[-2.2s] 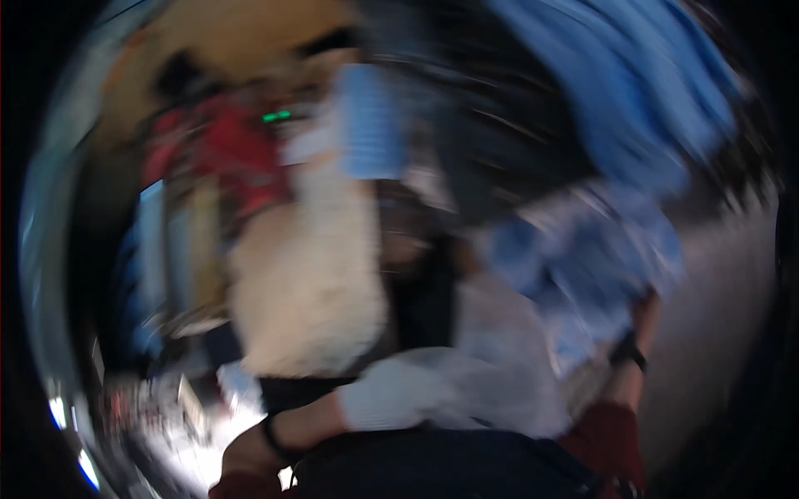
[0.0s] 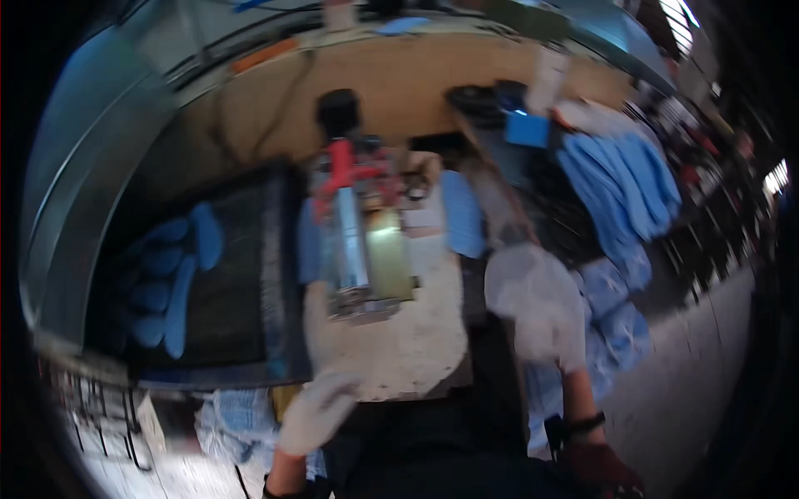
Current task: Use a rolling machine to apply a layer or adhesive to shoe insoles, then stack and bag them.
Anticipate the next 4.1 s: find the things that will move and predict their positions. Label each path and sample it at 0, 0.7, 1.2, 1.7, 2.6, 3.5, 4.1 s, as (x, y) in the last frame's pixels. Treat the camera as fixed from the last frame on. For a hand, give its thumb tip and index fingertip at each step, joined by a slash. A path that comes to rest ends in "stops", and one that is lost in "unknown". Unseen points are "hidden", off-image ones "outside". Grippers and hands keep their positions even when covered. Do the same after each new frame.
empty translucent plastic bag: (534, 299) (497, 210) (523, 260) stops
large black scissors: (568, 225) (568, 225) hidden hidden (571, 433) (577, 396) (602, 320)
left hand: (348, 397)/(354, 381) (285, 331)/(288, 323) (303, 321)/(303, 314) (309, 318)/(308, 315) (261, 308)/(265, 304) (262, 308)/(266, 305) (282, 329)/(283, 328)
right hand: (527, 293)/(520, 284) (518, 267)/(520, 263) (559, 291)/(553, 287) unknown

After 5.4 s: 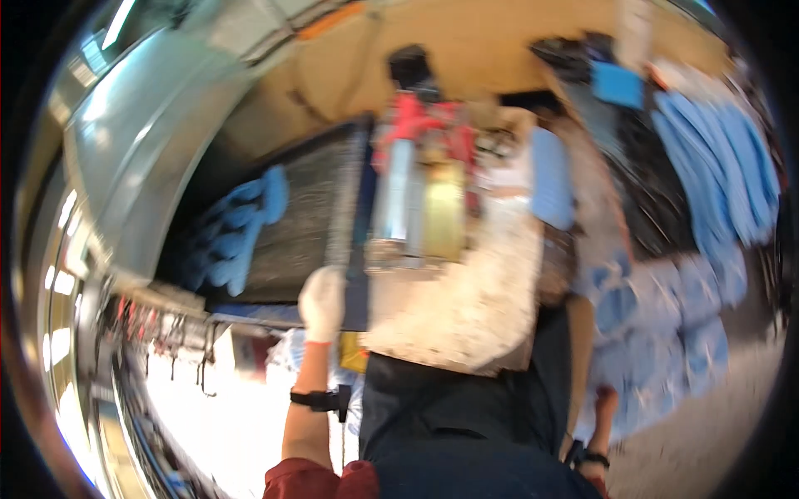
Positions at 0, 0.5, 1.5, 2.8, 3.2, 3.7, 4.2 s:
stack of blue insoles: hidden hidden hidden (612, 347) (531, 375) (408, 304) (399, 288)
large plastic bag of blue insoles: (630, 380) (623, 367) (615, 373) hidden (633, 361) (619, 375) (620, 372)
left hand: (333, 278)/(334, 274) (308, 276)/(315, 267) (309, 260)/(311, 256) (607, 411)/(626, 380) (544, 409)/(588, 371) (412, 308)/(395, 261) (395, 270)/(369, 237)
right hand: (594, 393)/(596, 388) (587, 392)/(602, 391) (578, 387)/(588, 391) (628, 443)/(674, 380) (571, 450)/(580, 401) (621, 388)/(620, 389) (620, 391)/(631, 388)

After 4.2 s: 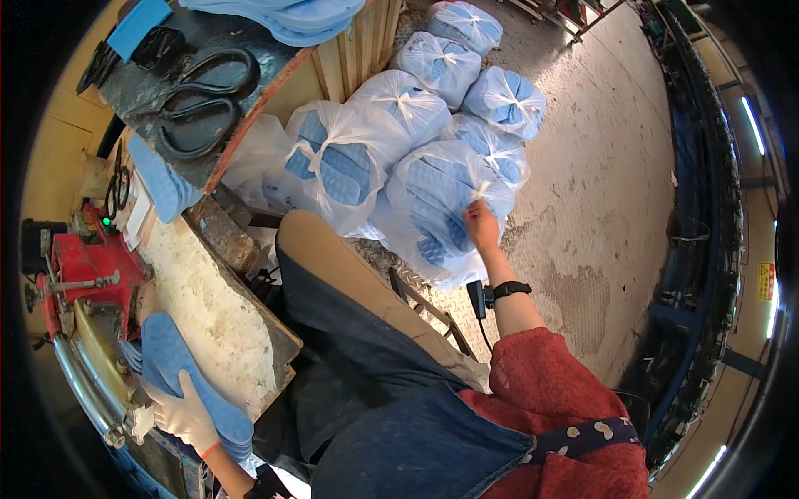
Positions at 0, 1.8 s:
right hand: (461, 217)/(470, 204) (434, 218)/(452, 194)

